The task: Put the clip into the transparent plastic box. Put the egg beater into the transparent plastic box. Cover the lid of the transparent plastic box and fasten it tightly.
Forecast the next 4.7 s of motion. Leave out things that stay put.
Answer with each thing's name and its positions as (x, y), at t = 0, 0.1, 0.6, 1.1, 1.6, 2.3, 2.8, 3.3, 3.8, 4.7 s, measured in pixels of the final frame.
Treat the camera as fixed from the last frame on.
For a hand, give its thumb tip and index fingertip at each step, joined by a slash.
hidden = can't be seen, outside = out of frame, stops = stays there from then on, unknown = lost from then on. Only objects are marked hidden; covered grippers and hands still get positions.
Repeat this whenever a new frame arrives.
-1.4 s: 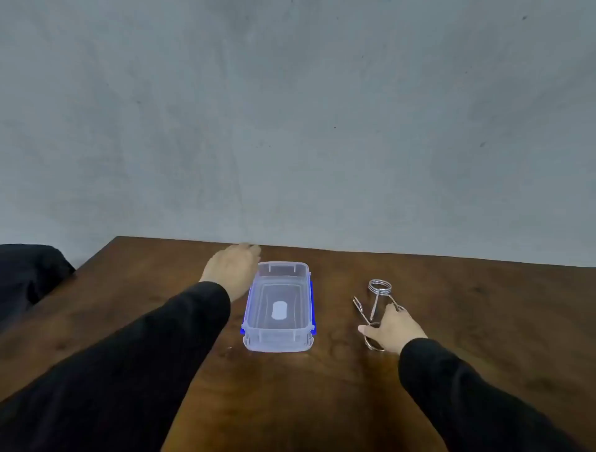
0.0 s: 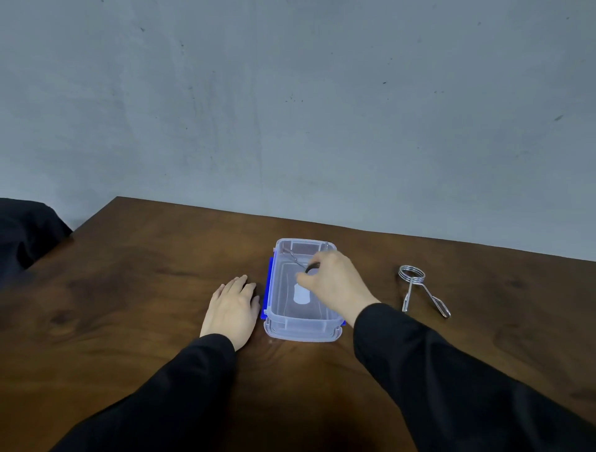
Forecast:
metal spring clip with large ring: (310, 265) (305, 271) (301, 287) (392, 309) stops
coiled metal spring clip: (416, 284) (416, 284) (416, 284) (416, 284) (398, 269) (303, 276) (383, 290) stops
transparent plastic box with blue latches: (303, 290) (303, 290) (303, 290) (303, 290) (303, 290) (303, 290) (303, 290) (318, 282) (391, 300) (398, 310)
transparent plastic lid with label: (302, 294) (302, 294) (302, 294) (302, 294) (302, 294) (302, 294) (302, 294) (302, 294) (306, 295) (423, 259)
left hand: (255, 294)/(253, 282) (255, 294)/(253, 282) (263, 293)/(260, 282) (260, 296)/(256, 285) (261, 295)/(257, 285) (259, 294)/(256, 286) (259, 295)/(256, 287) (262, 287)/(260, 287) (276, 282)/(269, 293) (362, 236)/(367, 229)
right hand: (303, 275)/(310, 275) (298, 280)/(307, 286) (295, 293)/(302, 289) (387, 269)/(415, 261) (384, 278)/(408, 261) (292, 278)/(305, 274) (326, 261)/(343, 248) (347, 276)/(342, 290) (421, 300)/(421, 313) (453, 240)/(427, 255)

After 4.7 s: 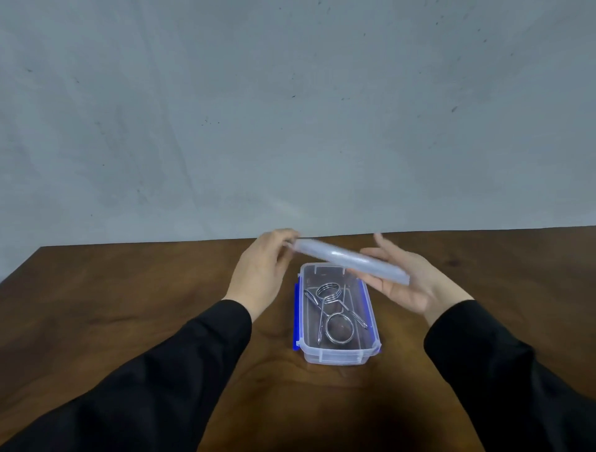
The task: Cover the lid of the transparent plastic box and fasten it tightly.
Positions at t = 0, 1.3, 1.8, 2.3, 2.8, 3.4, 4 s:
transparent plastic lid with label: (349, 260) (334, 296) stops
left hand: (287, 249)/(291, 241) (314, 301)/(314, 290) (317, 301)/(297, 283) (317, 301)/(312, 289) (318, 302)/(300, 284) (318, 303)/(314, 292) (314, 292)/(295, 281)
right hand: (373, 238)/(357, 254) (360, 301)/(356, 293) (365, 300)/(359, 294) (362, 305)/(366, 297) (365, 303)/(374, 286) (362, 303)/(365, 295) (369, 297)/(364, 290)

